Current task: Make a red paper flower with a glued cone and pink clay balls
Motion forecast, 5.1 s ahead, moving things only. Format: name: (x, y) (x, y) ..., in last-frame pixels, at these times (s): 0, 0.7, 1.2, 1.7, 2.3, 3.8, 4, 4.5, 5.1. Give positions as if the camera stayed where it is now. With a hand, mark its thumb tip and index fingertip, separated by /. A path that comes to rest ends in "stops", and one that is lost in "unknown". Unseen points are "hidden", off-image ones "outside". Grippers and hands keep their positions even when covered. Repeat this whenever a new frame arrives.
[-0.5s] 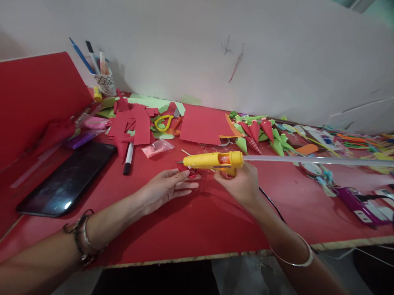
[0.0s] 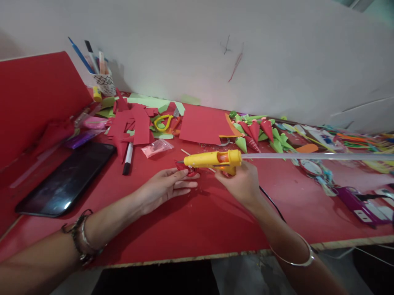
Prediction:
yellow hot glue gun: (215, 160) (217, 158) (221, 157) (224, 157) (221, 157) (235, 150) stops
left hand: (188, 171)/(192, 174) (187, 170)/(193, 172) (187, 170)/(187, 172) (186, 169)/(188, 171) (186, 168)/(189, 169) (184, 168)/(181, 168) (184, 166)/(176, 169) (182, 163)/(175, 164) (182, 164)/(173, 159)
right hand: (220, 167)/(223, 169) (221, 167)/(224, 168) (223, 166)/(227, 166) (225, 165)/(228, 164) (223, 166)/(228, 166) (231, 162)/(232, 155) (232, 163)/(235, 153) (244, 175)/(252, 173) (199, 173)/(196, 172)

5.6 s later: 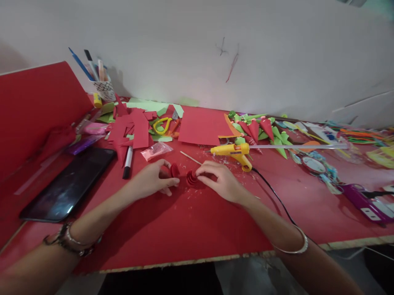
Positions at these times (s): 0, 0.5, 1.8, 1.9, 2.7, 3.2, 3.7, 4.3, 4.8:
red paper spiral flower: (190, 178) (184, 183) (185, 184) stops
left hand: (181, 181)/(173, 173) (182, 191)/(176, 186) (184, 194)/(176, 194) (185, 193)/(174, 193) (181, 187)/(176, 184) (180, 186)/(179, 184) (179, 187)/(179, 185) (177, 188)/(180, 186) (178, 186)/(177, 182)
right hand: (200, 176)/(196, 179) (193, 186)/(189, 189) (191, 193)/(192, 183) (191, 192)/(192, 183) (193, 185)/(191, 186) (193, 185)/(192, 187) (193, 184)/(192, 186) (194, 184)/(192, 186) (198, 188)/(195, 176)

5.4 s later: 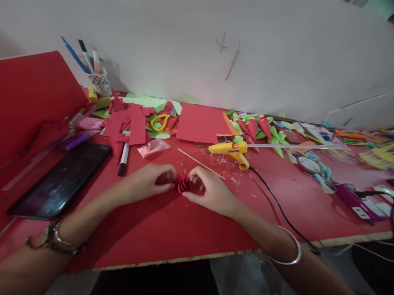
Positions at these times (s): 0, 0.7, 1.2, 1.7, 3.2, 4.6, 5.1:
left hand: (171, 185)/(173, 183) (174, 184)/(174, 183) (171, 179)/(172, 180) (175, 179)/(178, 177) (172, 196)/(184, 182) (180, 190)/(178, 177) (178, 191)/(181, 184)
right hand: (185, 193)/(190, 183) (185, 194)/(189, 181) (183, 198)/(184, 179) (186, 192)/(186, 182) (189, 189)/(185, 190) (182, 195)/(183, 179) (185, 189)/(184, 190)

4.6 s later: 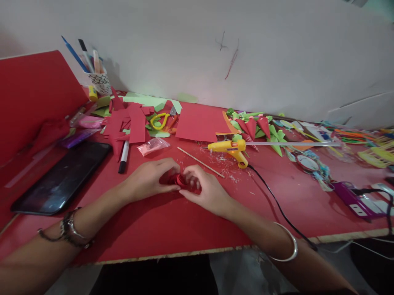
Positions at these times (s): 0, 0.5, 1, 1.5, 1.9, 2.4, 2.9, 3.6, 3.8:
red paper spiral flower: (180, 180) (179, 182) (180, 181) (181, 178) (182, 172) (181, 176) (184, 180) (180, 177) (180, 177)
left hand: (179, 187)/(177, 175) (177, 188)/(180, 182) (179, 187)/(178, 183) (181, 184)/(180, 180) (177, 182)/(179, 163) (176, 183)/(177, 163) (178, 186)/(185, 172) (175, 186)/(181, 164) (172, 185)/(180, 155)
right hand: (181, 192)/(183, 177) (185, 186)/(184, 187) (183, 188)/(184, 192) (184, 186)/(185, 189) (187, 184)/(190, 189) (184, 192)/(187, 188) (187, 186)/(184, 178) (192, 183)/(187, 172) (194, 181)/(189, 169)

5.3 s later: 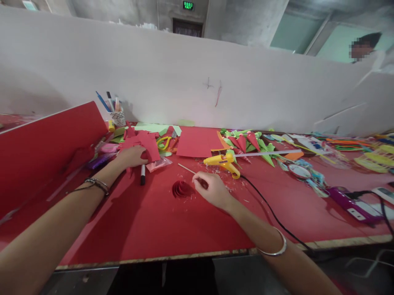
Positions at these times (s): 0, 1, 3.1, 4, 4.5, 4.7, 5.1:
yellow hot glue gun: (223, 161) (223, 161) (224, 160) (218, 156) (209, 163) stops
red paper cone: hidden (157, 144) (171, 171) stops
cut red paper scrap: (143, 145) (135, 146) (138, 147) stops
left hand: (148, 160)/(146, 155) (160, 153)/(147, 165) (174, 175)/(176, 167) (169, 171)/(169, 160) (172, 173)/(171, 163) (170, 174)/(171, 166) (169, 174)/(170, 167)
right hand: (197, 183)/(194, 185) (195, 184)/(192, 183) (232, 172)/(232, 169) (207, 172)/(218, 158) (206, 174)/(213, 161) (208, 175)/(212, 163) (210, 173)/(212, 164)

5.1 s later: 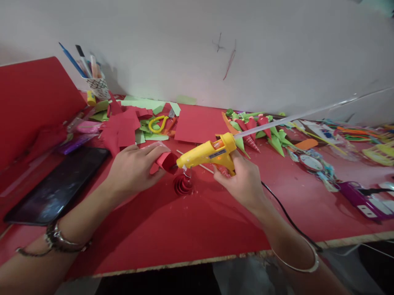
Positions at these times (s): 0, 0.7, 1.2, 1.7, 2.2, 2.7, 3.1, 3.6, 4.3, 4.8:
yellow hot glue gun: (211, 152) (212, 150) (214, 149) (215, 149) (215, 155) (224, 153) (232, 150) (222, 155) (220, 154) (216, 156)
red paper cone: (165, 162) (166, 163) (168, 165) (169, 167) (168, 167) (167, 163) (162, 154) (167, 162) stops
left hand: (165, 166)/(166, 156) (164, 167)/(164, 156) (164, 171)/(164, 159) (163, 173)/(166, 162) (163, 175)/(170, 163) (166, 173)/(162, 174) (165, 163)/(164, 159) (167, 163)/(164, 157) (172, 170)/(176, 161) (166, 168)/(162, 167)
right hand: (216, 166)/(220, 155) (220, 164)/(221, 153) (224, 163)/(224, 150) (226, 160)/(226, 153) (227, 161)/(227, 153) (224, 161)/(233, 146) (217, 163)/(234, 150) (215, 164)/(230, 156) (215, 164)/(229, 156) (219, 164)/(228, 156)

